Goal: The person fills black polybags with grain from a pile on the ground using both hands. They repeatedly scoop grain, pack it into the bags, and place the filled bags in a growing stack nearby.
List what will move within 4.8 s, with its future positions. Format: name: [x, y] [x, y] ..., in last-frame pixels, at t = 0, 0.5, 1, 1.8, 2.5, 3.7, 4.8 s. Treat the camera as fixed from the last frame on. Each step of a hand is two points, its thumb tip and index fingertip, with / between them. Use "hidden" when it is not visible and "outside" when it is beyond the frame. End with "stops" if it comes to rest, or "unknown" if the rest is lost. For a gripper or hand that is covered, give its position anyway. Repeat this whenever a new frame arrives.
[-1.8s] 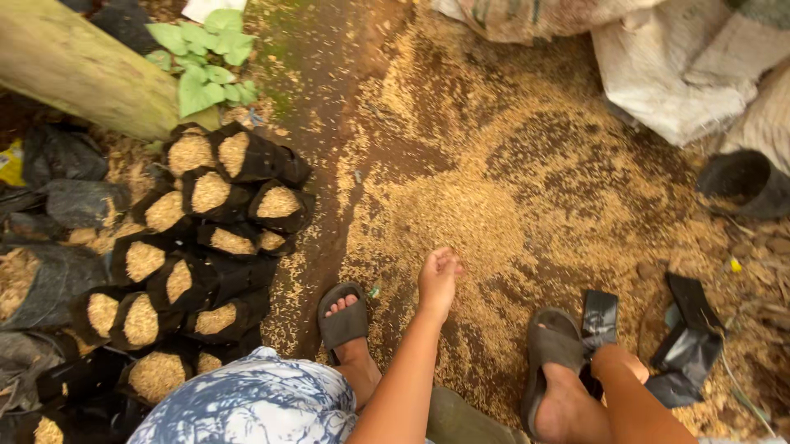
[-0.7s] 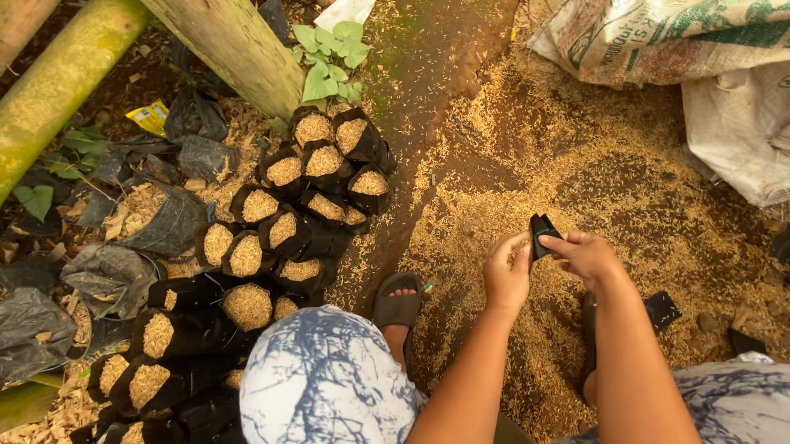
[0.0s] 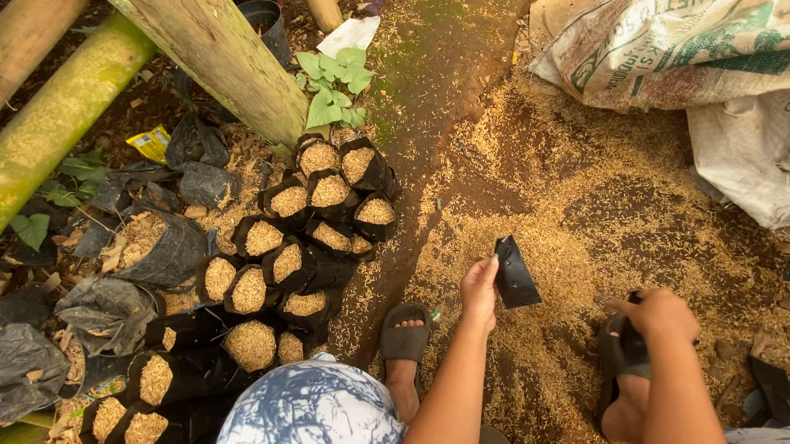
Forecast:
black polybag: [515, 274] [537, 287] [541, 255] [529, 274] [543, 274] [530, 274] [530, 279]
black polybag: [633, 333] [669, 337] stops
left hand: [500, 246]/[505, 253] [538, 268]/[539, 269] [538, 260]/[531, 268] [527, 257]/[523, 253] [525, 279]/[523, 269] [517, 271]/[529, 259] [502, 256]/[512, 269]
right hand: [591, 298]/[626, 302] [541, 268]/[542, 267] [523, 273]/[521, 271] [530, 274]/[534, 263] [564, 261]/[572, 252] [538, 270]/[529, 265] [534, 298]/[536, 285]

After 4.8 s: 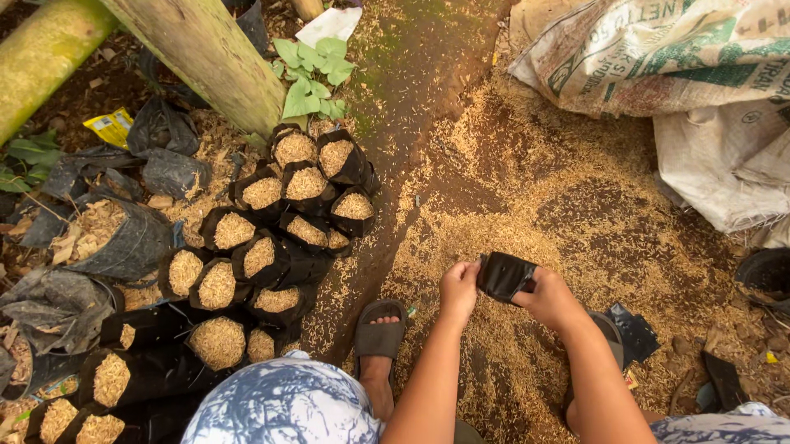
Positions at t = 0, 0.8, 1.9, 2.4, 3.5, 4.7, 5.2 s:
black polybag: [505, 276] [512, 283] [486, 274] [492, 279] [484, 286] [464, 263] [479, 250]
left hand: [479, 253]/[488, 266] [490, 256]/[495, 270] [462, 249]/[468, 266] [470, 247]/[478, 260] [462, 242]/[492, 254] [432, 242]/[465, 237] [439, 236]/[474, 229]
right hand: [508, 295]/[510, 282] [520, 303]/[524, 291] [502, 300]/[504, 293] [505, 301]/[507, 292] [489, 308]/[492, 292] [495, 271]/[489, 234] [510, 243]/[509, 218]

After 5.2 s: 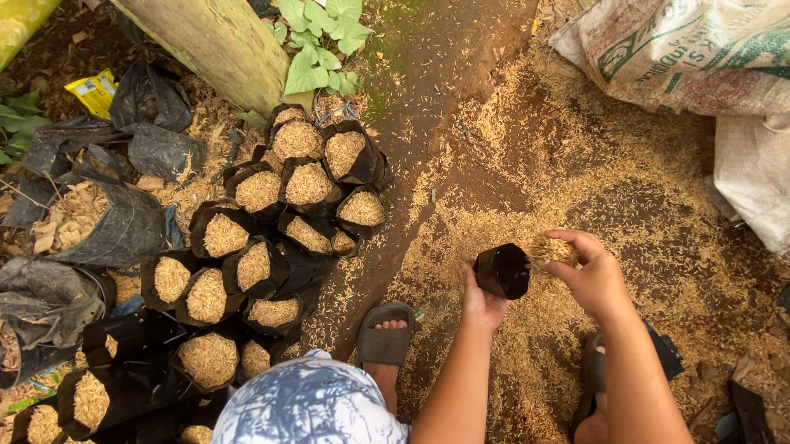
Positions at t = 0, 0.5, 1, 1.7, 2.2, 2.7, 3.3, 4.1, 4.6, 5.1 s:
black polybag: [502, 271] [517, 281] [499, 275] [494, 270] [523, 283] [518, 291] [525, 294] [516, 285] [514, 282] [477, 270]
left hand: [459, 253]/[498, 245] [475, 256]/[516, 251] [469, 263]/[493, 256] [461, 251]/[490, 254] [490, 259]/[525, 256] [483, 263]/[521, 260] [501, 259]/[531, 269] [490, 251]/[528, 263] [482, 246]/[520, 257] [443, 244]/[478, 248]
right hand: [541, 269]/[543, 239] [534, 289]/[528, 265] [532, 295]/[560, 255] [541, 278]/[549, 253] [544, 293]/[538, 270] [553, 275]/[554, 266] [535, 289]/[525, 262] [539, 279]/[523, 271] [532, 287]/[530, 272] [494, 312]/[504, 260]

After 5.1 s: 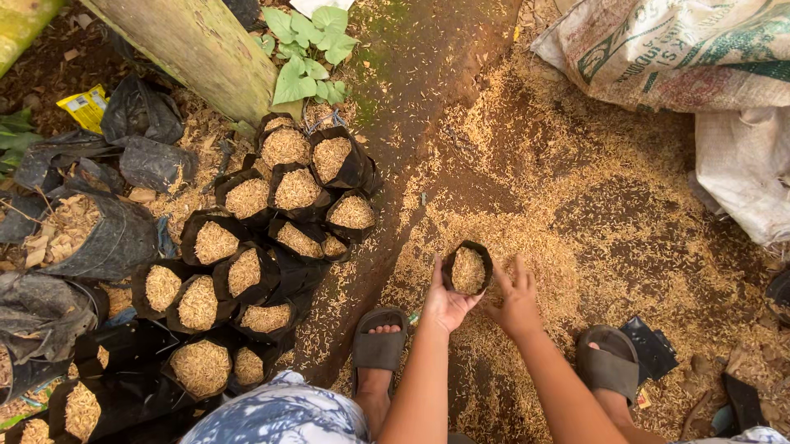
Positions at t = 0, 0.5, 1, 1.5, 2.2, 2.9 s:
black polybag: [467, 269] [478, 276] [505, 286] [526, 310] [498, 278] [499, 280]
left hand: [432, 245]/[467, 248] [435, 249]/[471, 254] [465, 253]/[500, 262] [495, 255]/[531, 282] [455, 247]/[503, 249] [456, 246]/[506, 249]
right hand: [486, 310]/[493, 259] [525, 280]/[522, 260] [523, 296]/[515, 285] [532, 291]/[516, 271] [531, 274]/[518, 259] [535, 283]/[510, 272]

